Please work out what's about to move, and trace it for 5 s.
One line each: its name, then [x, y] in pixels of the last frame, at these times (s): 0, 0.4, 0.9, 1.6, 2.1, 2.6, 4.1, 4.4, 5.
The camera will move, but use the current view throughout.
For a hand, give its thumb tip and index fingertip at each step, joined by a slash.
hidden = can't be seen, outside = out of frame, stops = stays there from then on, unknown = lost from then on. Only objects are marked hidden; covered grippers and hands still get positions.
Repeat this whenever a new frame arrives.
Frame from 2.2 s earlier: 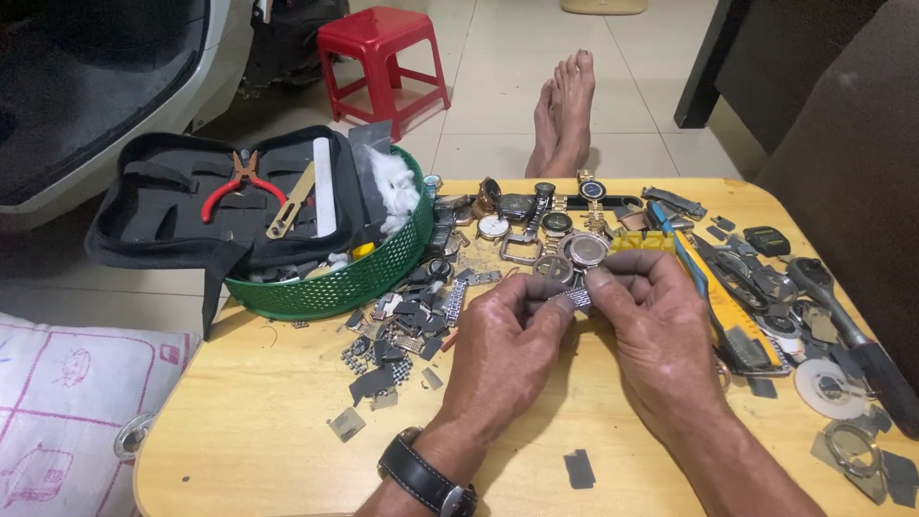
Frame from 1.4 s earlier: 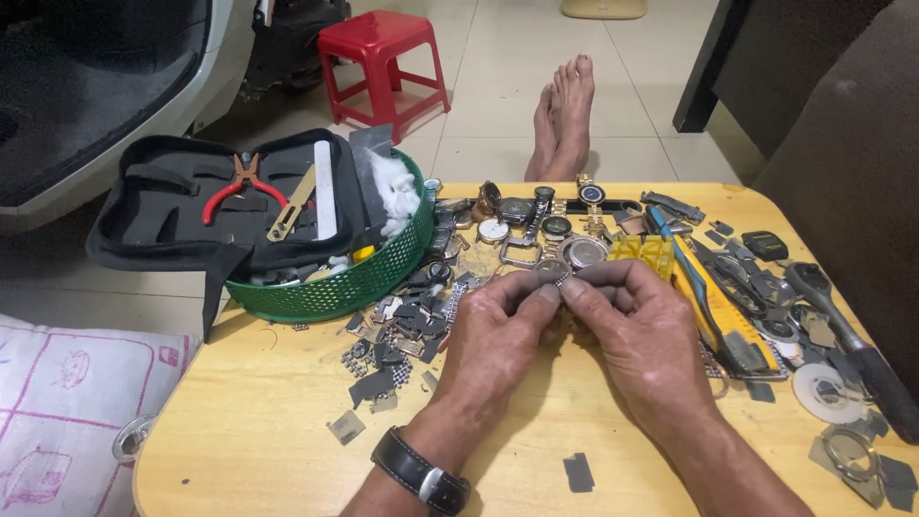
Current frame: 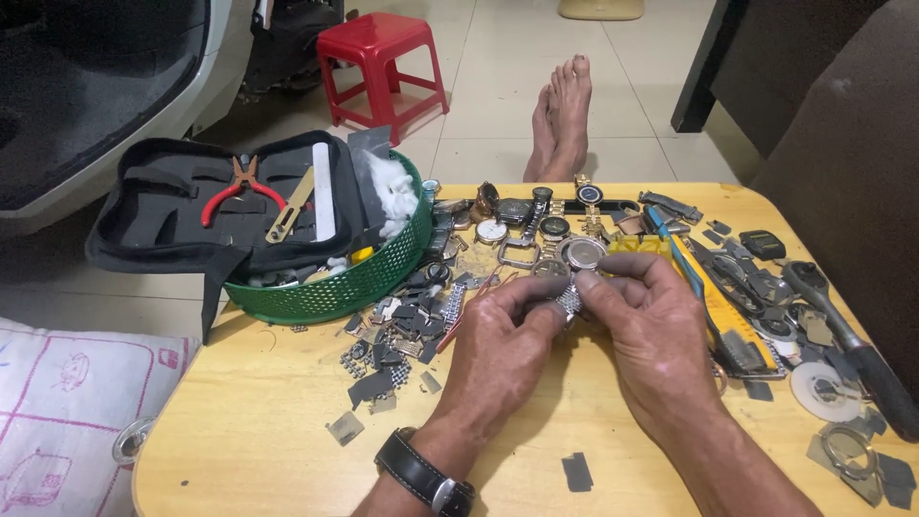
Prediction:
silver metal link watch band: [569, 300] [574, 304] [583, 296] [559, 298] [561, 294] [575, 307] [574, 288] [558, 278] [577, 301]
left hand: [557, 315]/[570, 289] [553, 317]/[576, 299] [570, 320]/[577, 312] [558, 312]/[570, 296] [560, 309]/[572, 291] [577, 324]/[583, 311] [558, 297]/[566, 290] [550, 292]/[562, 272] [569, 320]/[579, 288]
right hand: [588, 287]/[601, 262] [592, 285]/[598, 268] [601, 277]/[606, 264] [570, 292]/[577, 286] [578, 296]/[578, 281] [587, 291]/[598, 268] [603, 279]/[607, 263] [572, 293]/[569, 276] [595, 281]/[606, 269]

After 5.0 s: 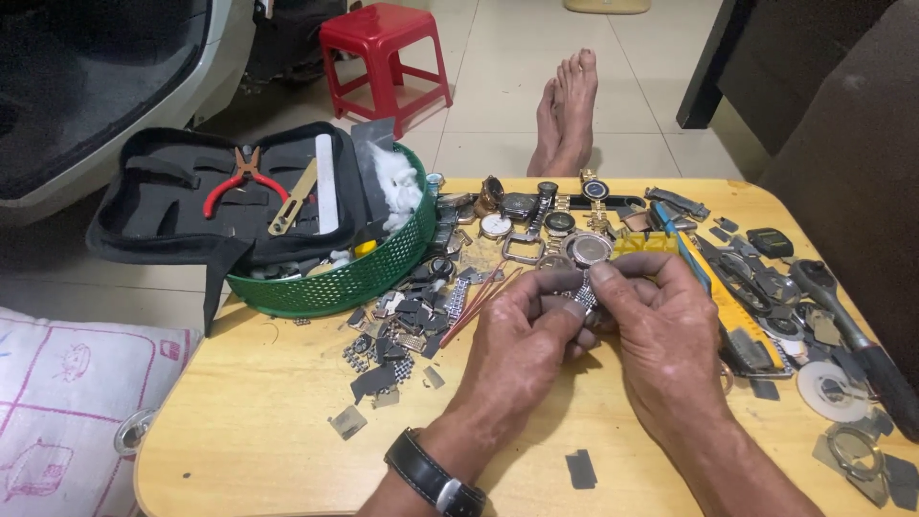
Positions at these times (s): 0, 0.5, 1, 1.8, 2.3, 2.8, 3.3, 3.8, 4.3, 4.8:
silver metal link watch band: [583, 297] [581, 298] [590, 306] [581, 291] [556, 290] stops
small dark sandpaper piece: hidden hidden hidden [597, 298] [582, 289] [574, 287] [566, 286] [563, 289] [565, 292] hidden
left hand: [575, 317]/[585, 284] [570, 314]/[583, 276] [571, 324]/[594, 287] [579, 311]/[578, 275] [544, 288]/[557, 299] [550, 294]/[568, 290] [552, 291]/[571, 299] stops
right hand: [601, 278]/[612, 266] [600, 286]/[616, 253] [607, 278]/[612, 259] [605, 277]/[606, 259] [595, 288]/[591, 258] [579, 292]/[572, 283] [580, 299]/[565, 273] [574, 299]/[569, 276] [577, 302]/[578, 251] [569, 297]/[572, 255]

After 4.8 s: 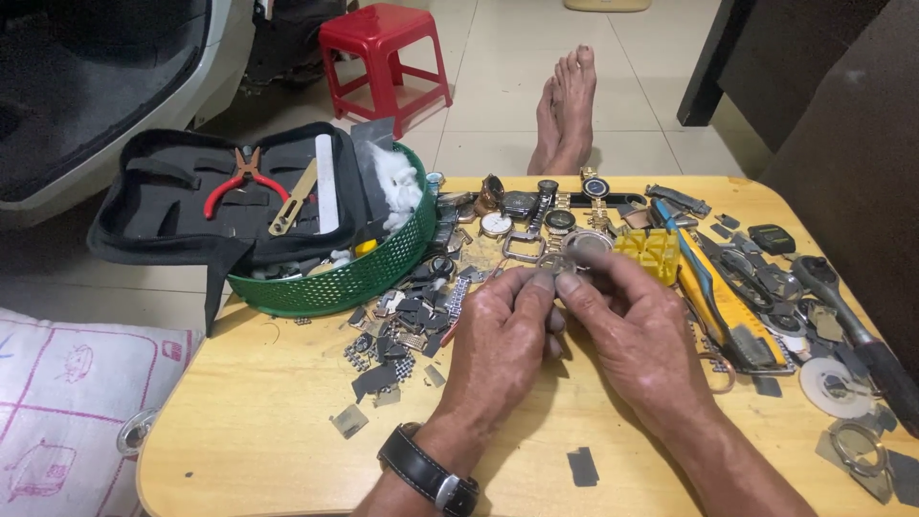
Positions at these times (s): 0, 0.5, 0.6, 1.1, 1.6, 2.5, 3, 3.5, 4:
silver metal link watch band: [554, 287] [565, 285] [565, 287] [571, 292] [578, 295] [561, 278] [558, 280] [570, 280] [577, 279]
left hand: [550, 284]/[568, 295] [562, 302]/[575, 276] [564, 304]/[569, 275] [565, 307]/[573, 288] [570, 308]/[581, 296] [555, 296]/[563, 286] [553, 291]/[568, 297] [559, 307]/[577, 270] [567, 312]/[566, 271]
right hand: [567, 293]/[571, 252] [582, 290]/[580, 273] [584, 288]/[588, 263] [593, 288]/[593, 260] [594, 287]/[602, 258] [587, 294]/[596, 252] [574, 299]/[573, 268] [583, 294]/[588, 261] [583, 298]/[591, 254]

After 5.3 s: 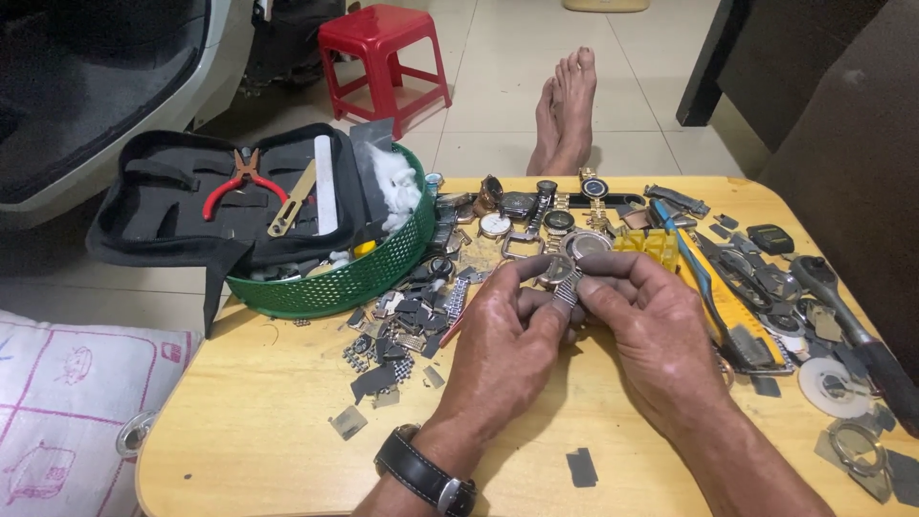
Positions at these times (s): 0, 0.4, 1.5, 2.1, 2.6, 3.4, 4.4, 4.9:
left hand: [559, 311]/[546, 260] [553, 308]/[556, 265] [567, 317]/[560, 263] [552, 322]/[554, 256] [561, 333]/[568, 243] [570, 313]/[562, 271] [546, 285]/[556, 298] [554, 294]/[561, 304]
right hand: [590, 293]/[587, 261] [588, 292]/[590, 256] [594, 283]/[598, 262] [560, 306]/[569, 283] [582, 283]/[592, 268] [607, 274]/[584, 278] [570, 311]/[573, 263] [577, 301]/[577, 280]

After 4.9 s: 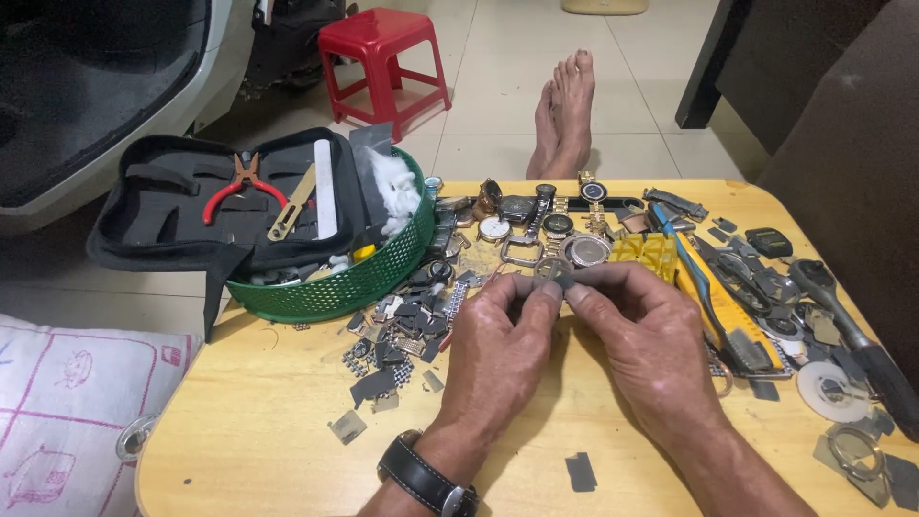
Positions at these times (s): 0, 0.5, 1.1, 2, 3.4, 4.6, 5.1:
silver metal link watch band: [559, 284] [564, 292] [562, 291] [562, 285] [577, 302] [556, 287] [559, 288]
left hand: [553, 297]/[560, 306] [558, 301]/[561, 308] [558, 304]/[562, 304] [551, 321]/[553, 255] [581, 326]/[588, 318] [555, 309]/[575, 295] [554, 306]/[567, 284]
right hand: [576, 303]/[576, 282] [580, 300]/[588, 276] [581, 296]/[583, 263] [568, 306]/[572, 300] [593, 290]/[595, 265] [574, 303]/[576, 279] [588, 293]/[594, 273]

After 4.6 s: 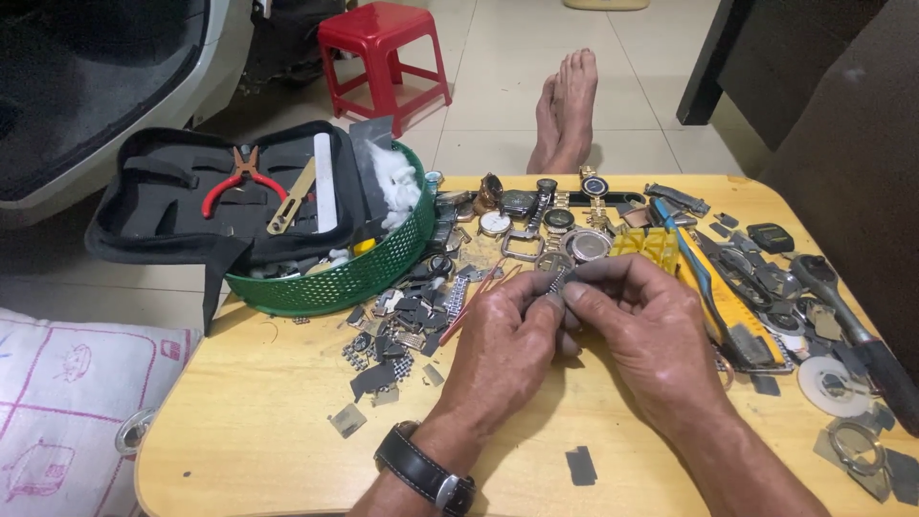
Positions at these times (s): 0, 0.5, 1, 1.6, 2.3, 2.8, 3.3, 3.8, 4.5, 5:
silver metal link watch band: [557, 283] [560, 284] [560, 284] [561, 294] [560, 290] [565, 312] [560, 306] [566, 297] [570, 302] [566, 306]
left hand: [557, 305]/[577, 291] [556, 302]/[568, 280] [553, 301]/[575, 284] [557, 302]/[578, 290] [551, 302]/[571, 286] [553, 306]/[578, 305] [549, 310]/[576, 307] [556, 308]/[583, 305] [562, 305]/[581, 304] [560, 301]/[575, 310]
right hand: [576, 299]/[578, 275] [590, 289]/[595, 269] [578, 303]/[578, 275] [586, 293]/[597, 263] [589, 292]/[597, 264] [577, 300]/[587, 267] [570, 303]/[580, 255] [582, 296]/[571, 284] [583, 293]/[588, 260] [577, 300]/[567, 277]

